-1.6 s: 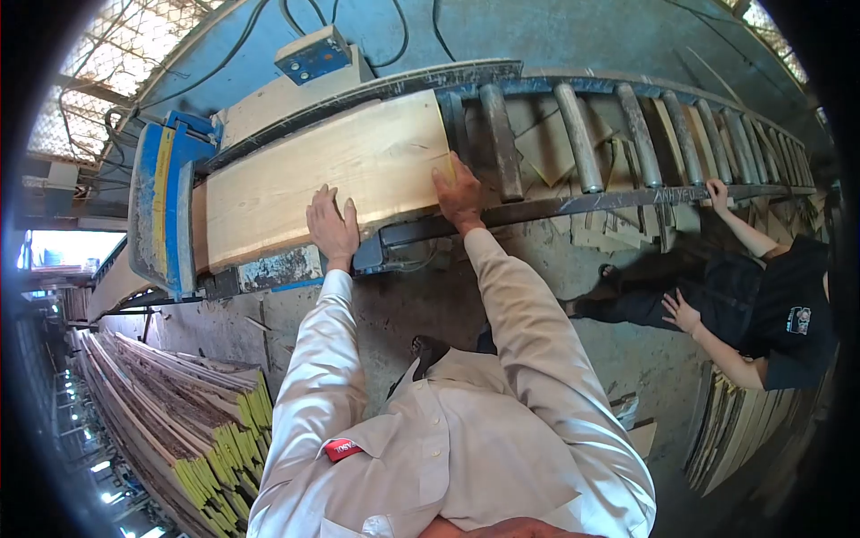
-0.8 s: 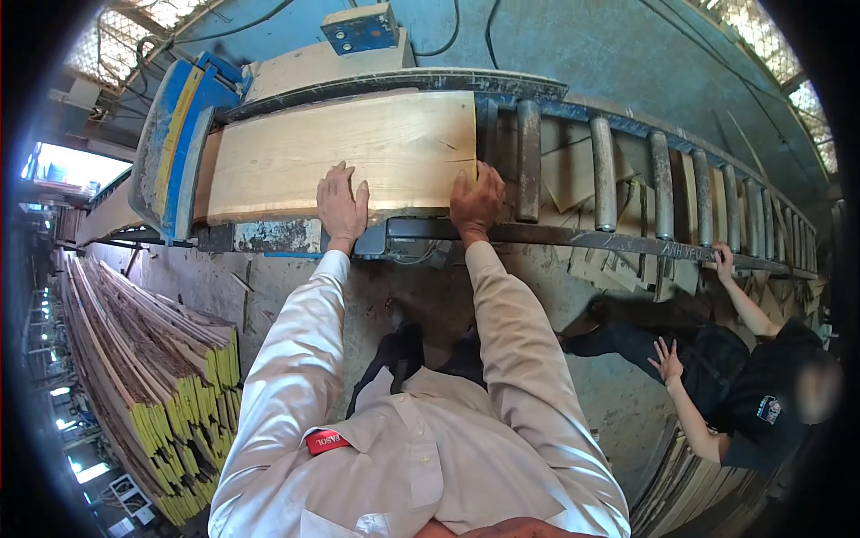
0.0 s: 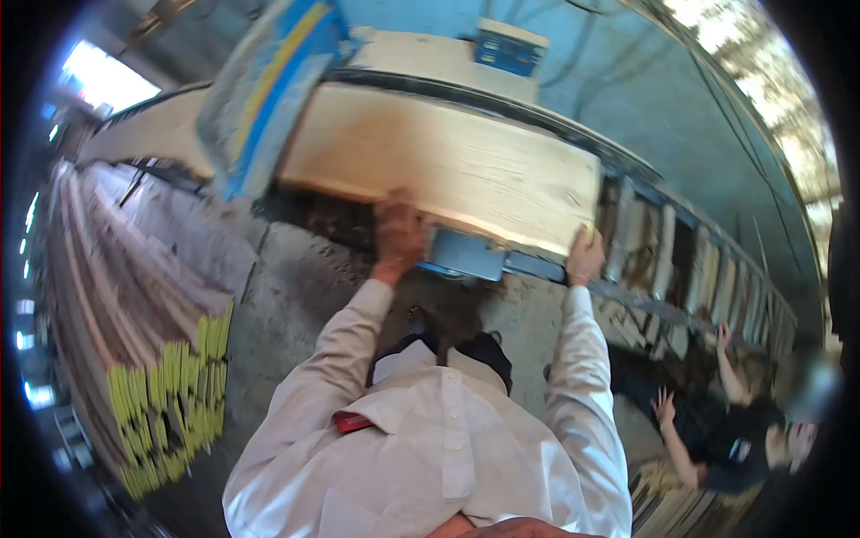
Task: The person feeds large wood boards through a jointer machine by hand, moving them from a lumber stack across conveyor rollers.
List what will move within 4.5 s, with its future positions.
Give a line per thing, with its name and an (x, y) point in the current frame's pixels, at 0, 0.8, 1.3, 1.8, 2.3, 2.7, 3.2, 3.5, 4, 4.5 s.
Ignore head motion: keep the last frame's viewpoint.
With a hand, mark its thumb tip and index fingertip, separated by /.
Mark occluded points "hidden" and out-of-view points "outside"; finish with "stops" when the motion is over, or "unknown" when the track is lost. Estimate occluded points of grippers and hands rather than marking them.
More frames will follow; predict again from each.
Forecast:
long live-edge wooden board: (403, 159) (378, 151) (410, 153) (450, 163) (464, 162) (445, 158) (382, 157) (385, 156) (405, 153) (425, 154)
right hand: (583, 227)/(589, 227) (584, 228)/(588, 226) (583, 229)/(591, 228) (592, 227)/(611, 214) (564, 230)/(573, 228) (511, 264)/(512, 264) (501, 256)/(507, 259) (550, 244)/(553, 241) (571, 228)/(584, 241) (568, 199)/(589, 214)

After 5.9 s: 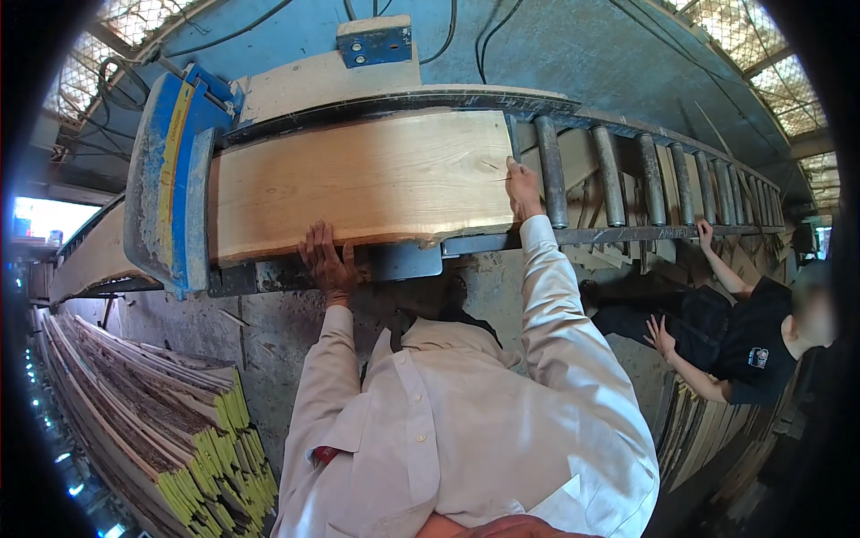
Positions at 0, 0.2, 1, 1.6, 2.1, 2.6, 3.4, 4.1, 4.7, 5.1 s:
long live-edge wooden board: (333, 186) (335, 183) (383, 174) (360, 169) (386, 172) (334, 188) (342, 184) (327, 197) (283, 200) (250, 217)
left hand: (349, 242)/(329, 224) (350, 241)/(329, 224) (359, 240)/(339, 221) (355, 222)/(321, 213) (361, 223)/(327, 214) (362, 224)/(326, 217) unknown
right hand: (508, 159)/(502, 168) (519, 161)/(507, 165) (443, 285)/(438, 275) (543, 224)/(542, 212) (512, 202)/(510, 201) (509, 193)/(502, 201) (504, 195)/(498, 197) (508, 172)/(507, 159) (464, 163)/(475, 142) (410, 174)/(418, 160)

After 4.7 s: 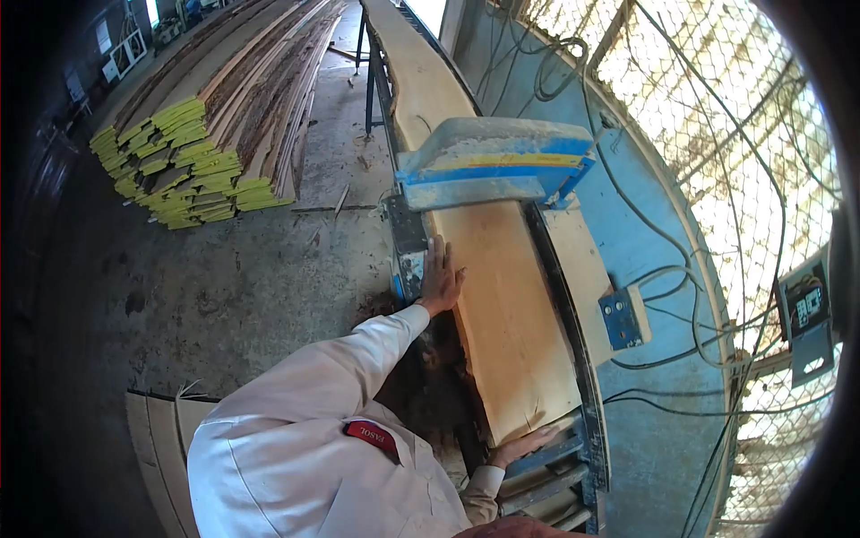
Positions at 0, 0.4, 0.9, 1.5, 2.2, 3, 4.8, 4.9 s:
long live-edge wooden board: (494, 282) (476, 250) (482, 261) (443, 133) (498, 285) (446, 146) (436, 116) (433, 109)
left hand: (464, 270)/(447, 243) (421, 260)/(421, 231) (388, 149)/(386, 141) (404, 127)/(416, 110) (403, 115)/(420, 109) (415, 124)/(409, 113) (405, 69)/(408, 82) (407, 104)/(394, 92)
right hand: (545, 426)/(561, 428) (533, 390)/(541, 391) (524, 400)/(528, 401) (390, 359)/(401, 382) (312, 343)/(311, 356) (438, 407)/(442, 422) (457, 254)/(462, 262) (453, 253)/(457, 260)

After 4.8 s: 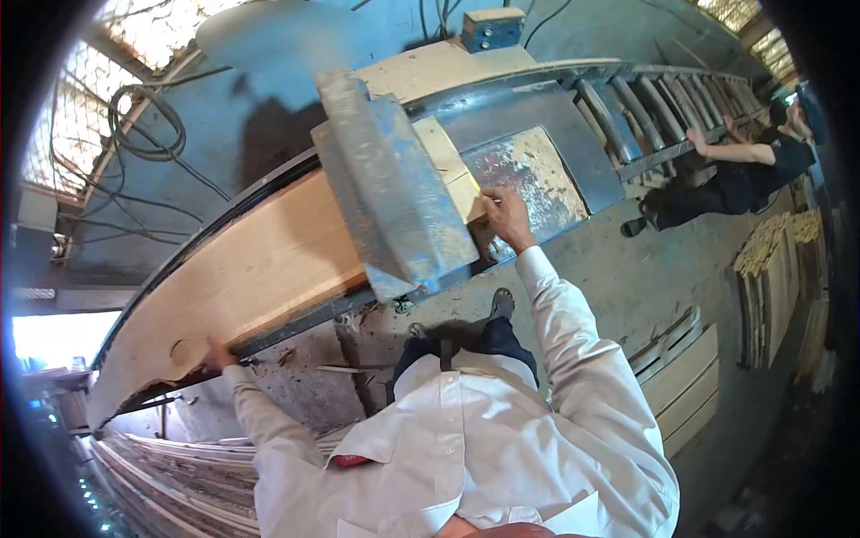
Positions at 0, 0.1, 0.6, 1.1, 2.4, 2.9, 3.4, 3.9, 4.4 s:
long live-edge wooden board: (262, 269) (250, 278) (248, 278) (202, 306) (209, 311) (196, 293) (172, 284) stops
left hand: (185, 341)/(199, 331) (230, 322)/(217, 346) (219, 320)/(214, 351) (213, 319)/(211, 352) (340, 278)/(326, 301) (272, 292)/(270, 321) (256, 268)/(249, 301) (251, 279)/(248, 316) (240, 274)/(238, 312)
right hand: (484, 198)/(485, 193) (485, 202)/(485, 198) (475, 213)/(479, 211) (490, 215)/(486, 208) (586, 146)/(605, 140) stops

